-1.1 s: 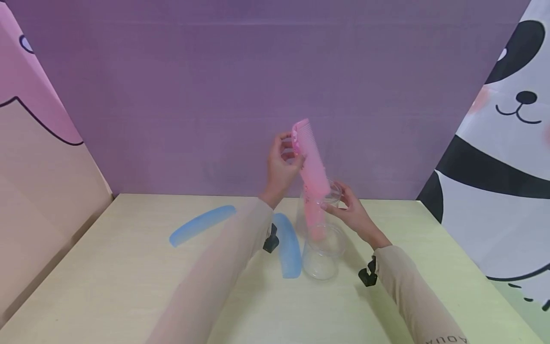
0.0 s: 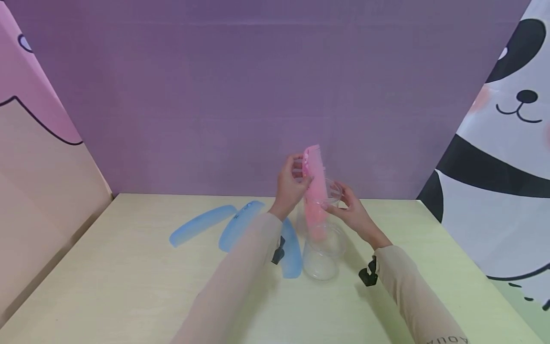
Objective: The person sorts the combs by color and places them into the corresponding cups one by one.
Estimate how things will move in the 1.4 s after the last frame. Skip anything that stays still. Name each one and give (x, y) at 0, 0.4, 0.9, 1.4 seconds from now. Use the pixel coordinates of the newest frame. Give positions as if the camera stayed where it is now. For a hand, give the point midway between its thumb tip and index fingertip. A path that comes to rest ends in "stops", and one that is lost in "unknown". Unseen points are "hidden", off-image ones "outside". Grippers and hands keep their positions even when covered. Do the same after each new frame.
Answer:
pink comb: (315, 185) (316, 193) (316, 199) (315, 199)

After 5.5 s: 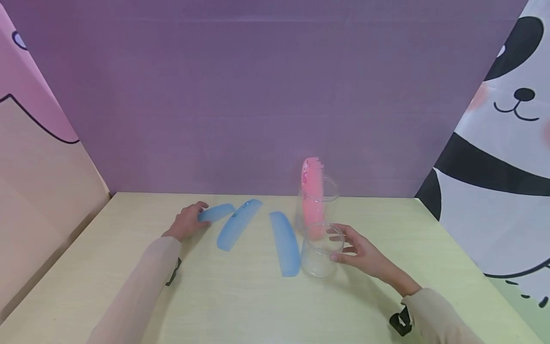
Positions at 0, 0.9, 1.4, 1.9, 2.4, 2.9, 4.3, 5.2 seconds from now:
blue comb: (204, 219) (204, 216) (205, 215) (208, 213) (213, 205) (222, 197) (280, 192) (319, 193)
left hand: (222, 212) (222, 210) (223, 206) (224, 203) (231, 194) (236, 185) (286, 182) (320, 185)

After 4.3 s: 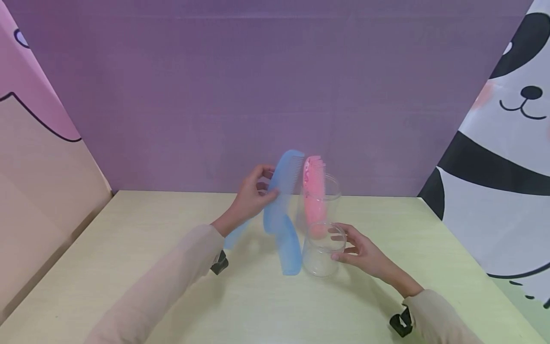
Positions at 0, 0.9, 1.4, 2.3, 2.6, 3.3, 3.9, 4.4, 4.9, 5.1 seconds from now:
blue comb: (282, 191) (321, 192) (321, 209) (322, 224) (323, 226) (322, 233) stops
left hand: (288, 180) (322, 184) (323, 201) (327, 212) (328, 212) (326, 211) (323, 209) (315, 208) (288, 208) (276, 208)

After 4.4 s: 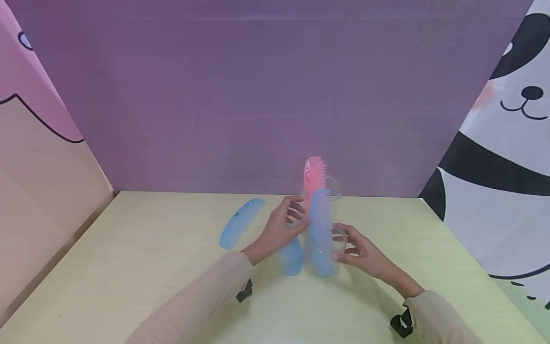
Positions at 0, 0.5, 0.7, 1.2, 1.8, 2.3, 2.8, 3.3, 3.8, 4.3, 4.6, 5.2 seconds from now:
blue comb with dark print: (242, 223) (242, 223) (242, 223) (242, 223) (241, 222) (242, 222) (243, 223) (242, 223) (243, 217) (246, 206) (247, 199) (263, 191)
left hand: (316, 208) (289, 209) (277, 209) (259, 209) (255, 213) (257, 214) (257, 213) (255, 206) (254, 200) (256, 192) (255, 187) (272, 181)

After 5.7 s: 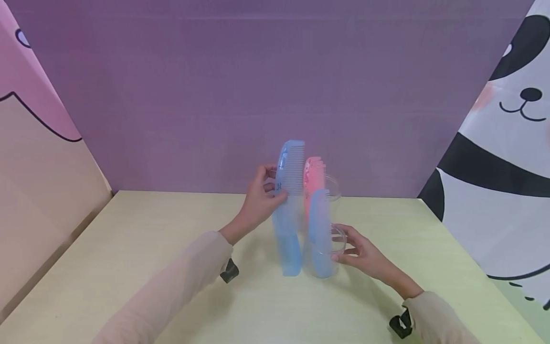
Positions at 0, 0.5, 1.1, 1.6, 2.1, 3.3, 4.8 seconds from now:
blue comb with dark print: (289, 187) (309, 187) (320, 202) (320, 212) (319, 219) (321, 230) (320, 231)
left hand: (293, 180) (311, 181) (321, 197) (323, 206) (322, 209) (321, 212) (290, 209)

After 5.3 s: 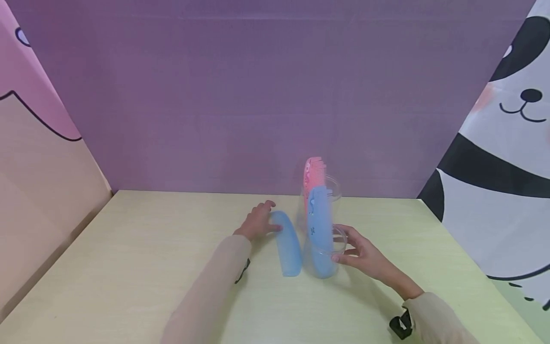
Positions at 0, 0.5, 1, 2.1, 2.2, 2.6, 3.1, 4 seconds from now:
blue comb: (288, 244) (288, 244) (289, 242) (288, 244) (288, 244) (288, 243) (286, 239) (288, 232)
left hand: (289, 215) (292, 215) (293, 216) (291, 218) (291, 217) (291, 216) (291, 210) (292, 198)

